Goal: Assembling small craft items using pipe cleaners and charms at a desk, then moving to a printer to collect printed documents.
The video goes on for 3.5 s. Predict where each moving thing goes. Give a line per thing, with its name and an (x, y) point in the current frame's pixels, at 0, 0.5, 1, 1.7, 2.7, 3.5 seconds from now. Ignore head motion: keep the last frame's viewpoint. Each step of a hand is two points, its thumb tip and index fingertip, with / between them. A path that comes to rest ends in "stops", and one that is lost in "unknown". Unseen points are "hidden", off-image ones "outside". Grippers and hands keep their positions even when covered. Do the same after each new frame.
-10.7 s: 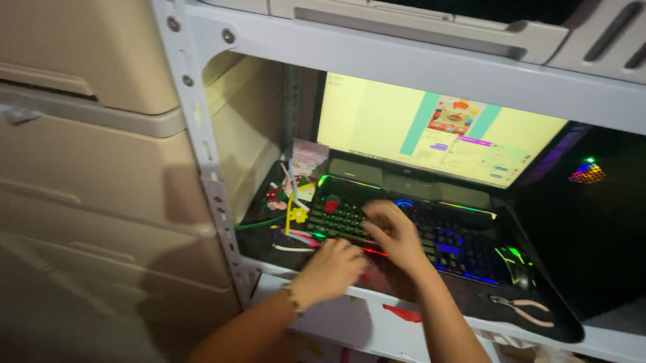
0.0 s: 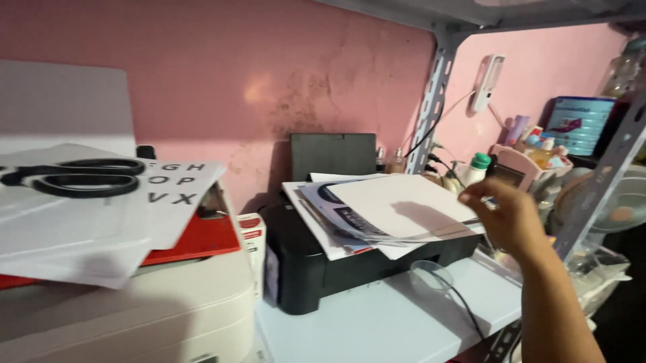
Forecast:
photo sheet with blue print and white back: (402, 205) (424, 208) (426, 210) (429, 217) (441, 193) (441, 163)
right hand: (460, 204)/(461, 196) (464, 243)/(453, 229) (458, 242)/(444, 225) (496, 219)/(479, 213) (515, 179)/(510, 177) (505, 156)/(500, 150)

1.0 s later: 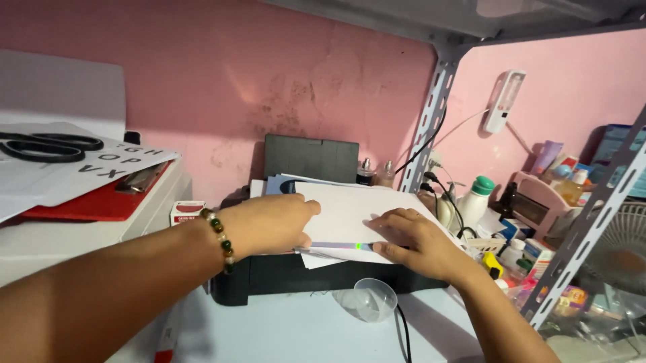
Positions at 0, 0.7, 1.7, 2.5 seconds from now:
photo sheet with blue print and white back: (358, 213) (368, 222) (378, 197) (368, 162)
left hand: (305, 241)/(307, 218) (306, 241)/(292, 240) (303, 217)/(300, 197) (303, 137)/(292, 91)
right hand: (375, 249)/(370, 230) (447, 237)/(435, 228) (467, 192)/(464, 190) (437, 162)/(434, 154)

